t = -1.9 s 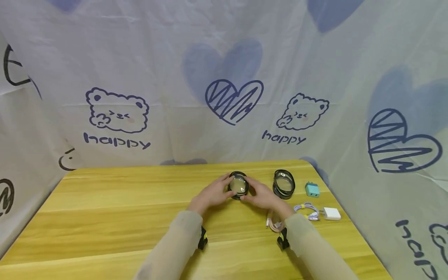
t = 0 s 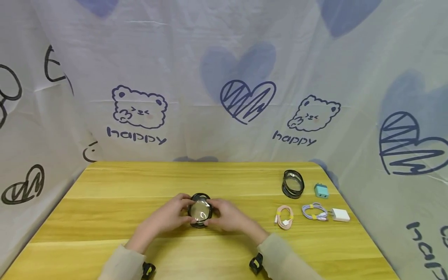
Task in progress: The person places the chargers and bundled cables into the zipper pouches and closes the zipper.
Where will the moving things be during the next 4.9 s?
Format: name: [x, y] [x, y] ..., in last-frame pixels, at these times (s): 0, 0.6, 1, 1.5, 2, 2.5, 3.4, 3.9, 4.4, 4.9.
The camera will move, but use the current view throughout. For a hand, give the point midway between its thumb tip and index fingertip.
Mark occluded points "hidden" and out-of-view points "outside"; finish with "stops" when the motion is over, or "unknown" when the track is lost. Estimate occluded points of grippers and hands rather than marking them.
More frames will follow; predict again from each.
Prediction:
black oval zipper pouch with clear lid: [200, 210] [189, 220] stops
coiled pink cable: [283, 217] [283, 217] [283, 217] [283, 217] [283, 217] [283, 217] [285, 216] [276, 215] [257, 210] [235, 208]
left hand: [196, 208] [185, 217] [185, 218] [193, 211] [199, 211] stops
right hand: [205, 207] [196, 216] [200, 214] [229, 200] [265, 193] [278, 202] [276, 212] [268, 210] [250, 207] [230, 204]

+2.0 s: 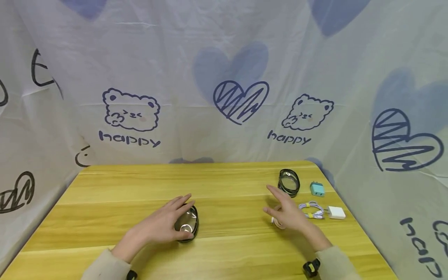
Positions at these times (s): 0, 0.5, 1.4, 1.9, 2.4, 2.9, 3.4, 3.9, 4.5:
coiled pink cable: [277, 222] [277, 222] [280, 216] [272, 216] [252, 212] [231, 210] [214, 214] [202, 222] [202, 225]
right hand: [261, 194] [275, 202] [272, 212] [265, 210] [246, 207] [226, 206] [210, 210] [200, 217] [198, 220]

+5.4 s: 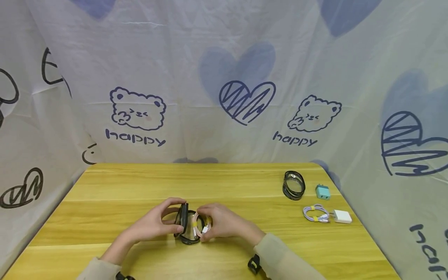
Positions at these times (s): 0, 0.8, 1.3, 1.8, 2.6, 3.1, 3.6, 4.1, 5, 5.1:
right hand: [199, 219] [191, 219] [190, 218] [192, 220] [203, 210] [230, 198] [264, 192] [297, 192] [325, 209] [325, 210]

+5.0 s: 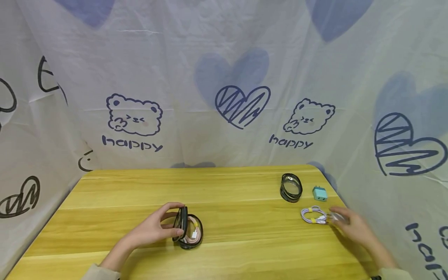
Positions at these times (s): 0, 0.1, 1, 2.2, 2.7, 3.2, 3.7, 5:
white charger: [339, 218] [339, 218] [334, 220] [318, 204] [297, 200] [282, 196] [265, 195] [220, 209]
right hand: [322, 210] [322, 212] [326, 215] [312, 202] [292, 197] [278, 194] [262, 195] [218, 208]

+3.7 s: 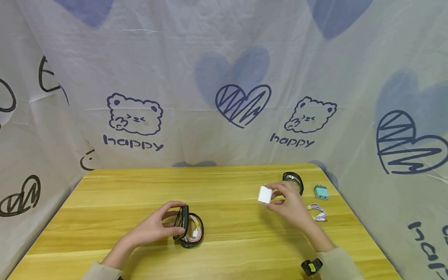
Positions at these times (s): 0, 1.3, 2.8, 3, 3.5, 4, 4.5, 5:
black oval zipper pouch with clear lid: [187, 227] [186, 227] [186, 227] [188, 227] [192, 228] [191, 228] [191, 229] [196, 222]
white charger: [265, 194] [220, 208] [192, 227] [188, 225] [188, 225] [190, 226] [190, 227] [194, 222]
left hand: [186, 212] [185, 213] [186, 212] [190, 213] [196, 215] [196, 223] [194, 223] [190, 220]
right hand: [262, 194] [219, 206] [190, 221] [198, 214] [201, 209] [196, 212] [196, 213] [206, 217]

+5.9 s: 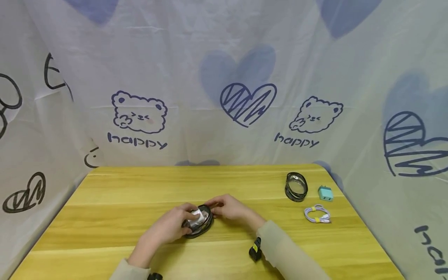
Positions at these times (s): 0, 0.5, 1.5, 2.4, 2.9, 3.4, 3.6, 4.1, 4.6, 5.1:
right hand: [207, 205] [208, 207] [213, 210] [214, 214] [215, 218] [214, 221] [213, 222] [216, 216] stops

